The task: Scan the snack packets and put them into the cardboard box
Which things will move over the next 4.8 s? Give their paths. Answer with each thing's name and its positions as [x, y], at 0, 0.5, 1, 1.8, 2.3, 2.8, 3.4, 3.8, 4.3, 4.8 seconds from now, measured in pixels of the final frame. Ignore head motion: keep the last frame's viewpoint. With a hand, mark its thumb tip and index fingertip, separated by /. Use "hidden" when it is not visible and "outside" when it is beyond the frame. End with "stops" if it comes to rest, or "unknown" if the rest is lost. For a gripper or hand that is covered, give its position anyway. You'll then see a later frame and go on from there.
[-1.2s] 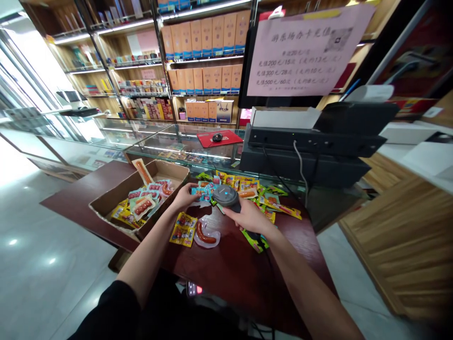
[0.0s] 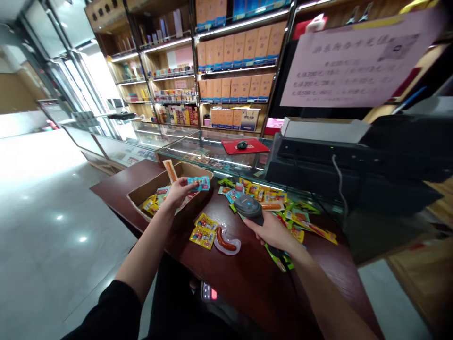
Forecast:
gray barcode scanner: [249, 209] [251, 208] [279, 202] [294, 201] [264, 206] [243, 217] [244, 216] [245, 216] [245, 215] [264, 206]
long yellow sausage stick packet: [272, 206] [272, 206] [272, 206] [272, 208] [223, 191] [197, 198] [201, 201] [202, 201] [169, 177] [169, 189]
left hand: [200, 182]/[192, 182] [185, 185]/[180, 182] [234, 199]/[229, 195] [258, 213]/[255, 209] [225, 193]/[222, 192] [198, 199]/[194, 196] [204, 200]/[199, 199] [206, 200]/[201, 200] [170, 178]/[169, 177] [197, 188]/[196, 185]
right hand: [244, 221]/[249, 220] [245, 219]/[252, 222] [271, 213]/[272, 210] [286, 211]/[286, 209] [259, 219]/[261, 217] [240, 231]/[242, 226] [241, 232]/[244, 227] [241, 232]/[244, 227] [240, 230]/[250, 229] [256, 220]/[260, 221]

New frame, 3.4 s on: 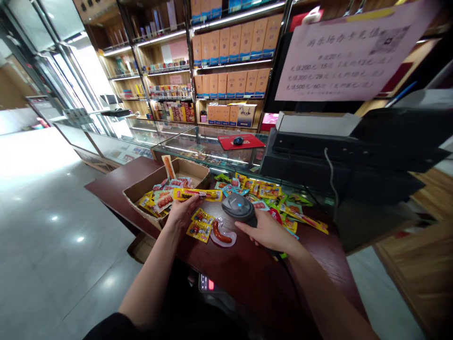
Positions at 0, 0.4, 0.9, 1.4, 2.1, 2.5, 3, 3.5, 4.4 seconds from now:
gray barcode scanner: [239, 209] [240, 208] [240, 207] [258, 198] [294, 194] [286, 195] [248, 205] [238, 210] [240, 208]
long yellow sausage stick packet: [197, 195] [199, 195] [164, 173] [167, 183] stops
small blue snack packet: [243, 211] [243, 211] [243, 211] [243, 211] [243, 211] [239, 210] [212, 191] [207, 197] [209, 196]
left hand: [200, 194]/[196, 193] [202, 194]/[197, 194] [166, 173]/[165, 173] [193, 183]/[192, 180] [256, 216]/[261, 205] [249, 206]/[252, 202] [221, 193]/[218, 191] [209, 197]/[202, 195] [211, 196]/[204, 195]
right hand: [236, 223]/[239, 219] [236, 223]/[239, 219] [236, 222]/[245, 221] [251, 211]/[255, 213] [287, 205]/[289, 206] [280, 207]/[279, 203] [244, 220]/[245, 214] [233, 224]/[237, 221] [236, 222]/[239, 219]

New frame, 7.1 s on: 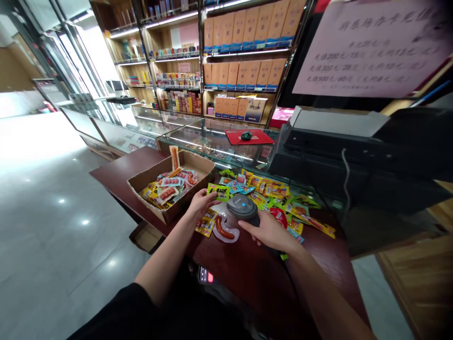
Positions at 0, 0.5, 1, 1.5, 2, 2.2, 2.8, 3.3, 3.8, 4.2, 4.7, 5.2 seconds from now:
gray barcode scanner: [243, 209] [244, 209] [245, 208] [250, 206] [287, 196] [296, 198] [290, 198] [266, 203] [254, 207] stops
small blue snack packet: [225, 180] [225, 180] [225, 180] [225, 180] [225, 180] [225, 180] [233, 182] [222, 196] [224, 197] [226, 198] [222, 195] [179, 170]
left hand: [219, 192]/[212, 192] [221, 193]/[213, 190] [217, 189]/[209, 187] [174, 169]/[170, 170] [233, 186]/[227, 185] [249, 189]/[242, 186] [242, 185]/[237, 179] [222, 195]/[224, 193] [228, 199]/[223, 196] [228, 199]/[221, 197] [224, 196]/[216, 193] [177, 167]/[172, 166]
right hand: [239, 223]/[242, 219] [239, 222]/[242, 220] [240, 222]/[245, 220] [242, 219]/[251, 220] [277, 209]/[286, 214] [287, 209]/[288, 207] [284, 209]/[281, 201] [262, 216]/[264, 217] [251, 222]/[254, 217] [252, 222]/[254, 217] [248, 224]/[252, 220] [246, 223]/[253, 222]

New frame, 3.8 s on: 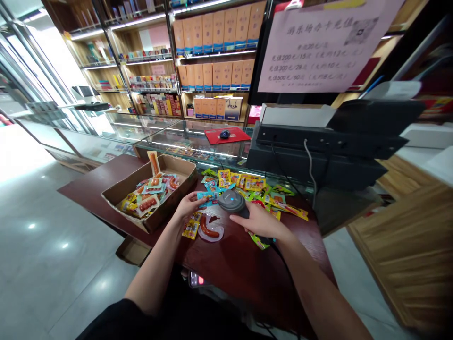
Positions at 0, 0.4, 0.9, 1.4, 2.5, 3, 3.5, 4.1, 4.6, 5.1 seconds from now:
gray barcode scanner: [233, 203] [234, 204] [232, 205] [232, 205] [268, 190] [261, 192] [233, 204] [229, 207] [228, 207] [216, 206]
small blue snack packet: [206, 197] [208, 198] [204, 196] [157, 176] hidden hidden hidden hidden hidden hidden
small yellow snack packet: hidden hidden hidden hidden [230, 172] [224, 180] [208, 194] [202, 202] [179, 194] hidden
left hand: [209, 199]/[204, 196] [209, 199]/[203, 197] [204, 196]/[197, 195] [153, 174]/[148, 173] unknown
right hand: [231, 218]/[234, 213] [232, 217]/[234, 213] [229, 220]/[233, 215] [227, 219]/[234, 217] [263, 201]/[263, 198] [257, 205]/[257, 202] [231, 217]/[234, 213] [226, 220]/[228, 215] [223, 221]/[229, 218] [210, 222]/[217, 221]

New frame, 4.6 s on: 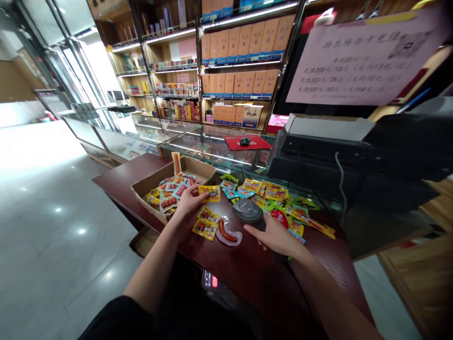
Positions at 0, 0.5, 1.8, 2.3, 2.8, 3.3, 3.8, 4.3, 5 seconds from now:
gray barcode scanner: [249, 213] [238, 211] [270, 236] [274, 234] [238, 211] [225, 206] [230, 208] [261, 224] [252, 202]
yellow snack packet: [209, 216] [209, 216] [244, 207] [224, 196] [206, 186] [166, 168] hidden hidden hidden
yellow snack packet: [205, 229] [205, 229] [205, 229] [205, 229] [205, 229] [205, 229] [205, 229] [207, 228] [228, 194]
left hand: [212, 193]/[206, 191] [185, 187]/[182, 182] [246, 208]/[236, 201] unknown
right hand: [244, 226]/[249, 225] [232, 225]/[239, 225] [256, 248]/[265, 254] [261, 245]/[269, 251] [230, 224]/[237, 228] [218, 217]/[225, 220] [222, 220]/[230, 225] [249, 235]/[256, 241] [245, 209]/[251, 213]

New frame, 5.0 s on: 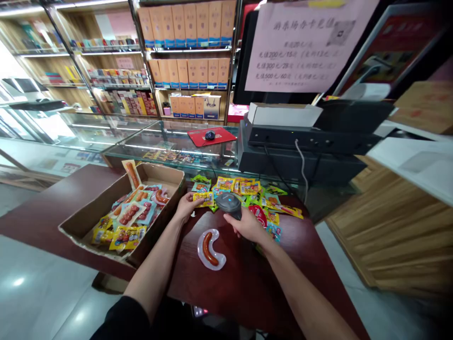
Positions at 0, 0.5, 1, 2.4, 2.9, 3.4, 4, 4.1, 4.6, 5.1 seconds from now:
left hand: [206, 198]/[199, 195] [205, 197]/[199, 196] [205, 197]/[199, 196] [199, 191]/[195, 189] [210, 197]/[199, 197] [203, 202]/[200, 195] [202, 192]/[201, 194] [202, 192]/[201, 194] [205, 197]/[198, 195] [206, 197]/[198, 195]

